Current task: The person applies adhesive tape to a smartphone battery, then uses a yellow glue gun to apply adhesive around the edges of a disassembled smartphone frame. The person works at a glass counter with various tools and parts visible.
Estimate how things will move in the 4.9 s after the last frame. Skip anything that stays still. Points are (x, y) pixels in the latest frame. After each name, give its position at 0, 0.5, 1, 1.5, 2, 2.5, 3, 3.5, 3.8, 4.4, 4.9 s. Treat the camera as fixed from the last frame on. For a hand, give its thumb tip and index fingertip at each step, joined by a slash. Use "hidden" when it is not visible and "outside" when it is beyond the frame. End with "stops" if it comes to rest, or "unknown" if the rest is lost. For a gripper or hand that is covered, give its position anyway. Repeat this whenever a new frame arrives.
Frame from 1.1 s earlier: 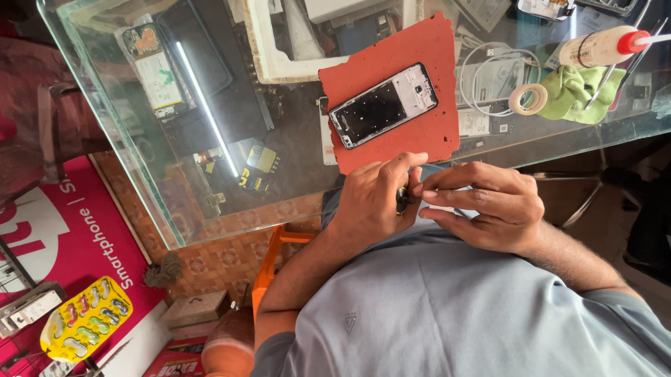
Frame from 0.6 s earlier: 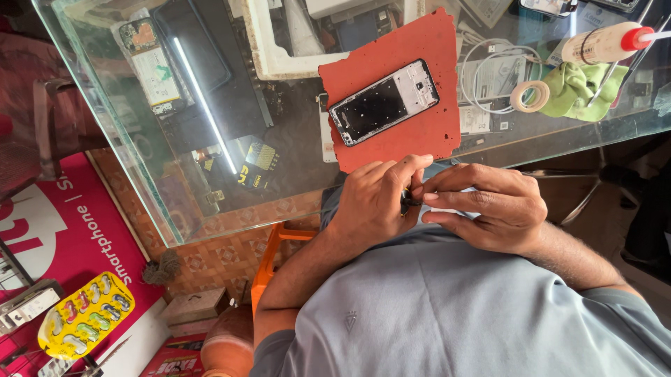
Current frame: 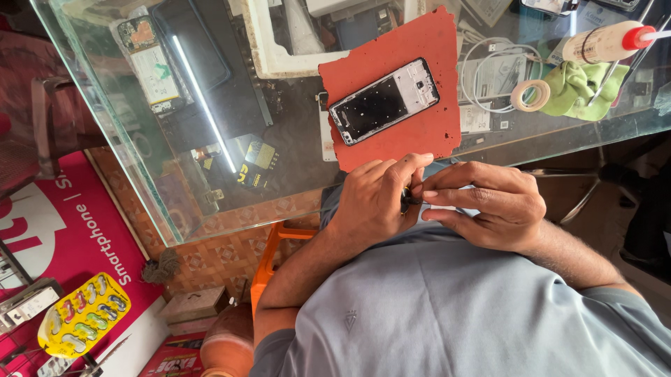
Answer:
yellow glue tube: (406, 198) (405, 198) hidden hidden hidden hidden (271, 120) stops
disassembled smartphone frame: (384, 102) (384, 102) (384, 102) (384, 102) (384, 102) (384, 102) (384, 102) (388, 96) (393, 90) (405, 88) (412, 83)
phone display panel with white back: (547, 4) (547, 4) (547, 4) (547, 4) outside outside (544, 5) (499, 20) (516, 14) (561, 20) (537, 29)
left hand: (427, 185)/(422, 153) (429, 189)/(421, 154) (428, 185)/(426, 153) (425, 184)/(422, 142) (303, 110)/(300, 113) (343, 137)/(290, 97) (350, 144)/(322, 117) (336, 139)/(332, 117) (359, 139)/(345, 98) (402, 132)/(354, 78) (416, 131)/(379, 55)
right hand: (425, 209)/(428, 189) (426, 207)/(428, 189) (424, 209)/(424, 189) (408, 190)/(416, 181) outside outside (517, 42)/outside (489, 47)/(486, 24) (509, 38)/(499, 24) (566, 38)/(550, 43) (546, 54)/(516, 11)

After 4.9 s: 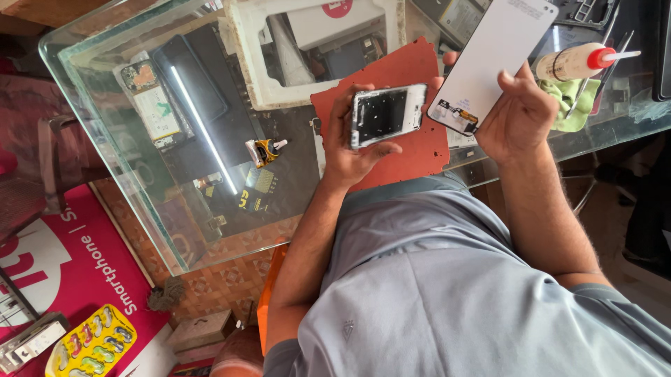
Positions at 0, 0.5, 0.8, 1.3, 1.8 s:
disassembled smartphone frame: (388, 114) (387, 109) (386, 114) (378, 134) (391, 143)
phone display panel with white back: (493, 63) (508, 57) (520, 53) (499, 95) (449, 116)
left hand: (399, 154)/(359, 88) (390, 138)/(345, 80) (394, 141)/(345, 79) (378, 164)/(339, 78) (392, 183)/(348, 85)
right hand: (509, 79)/(479, 42) (491, 127)/(501, 31) (556, 72)/(503, 36) (479, 155)/(496, 53) (442, 176)/(447, 79)

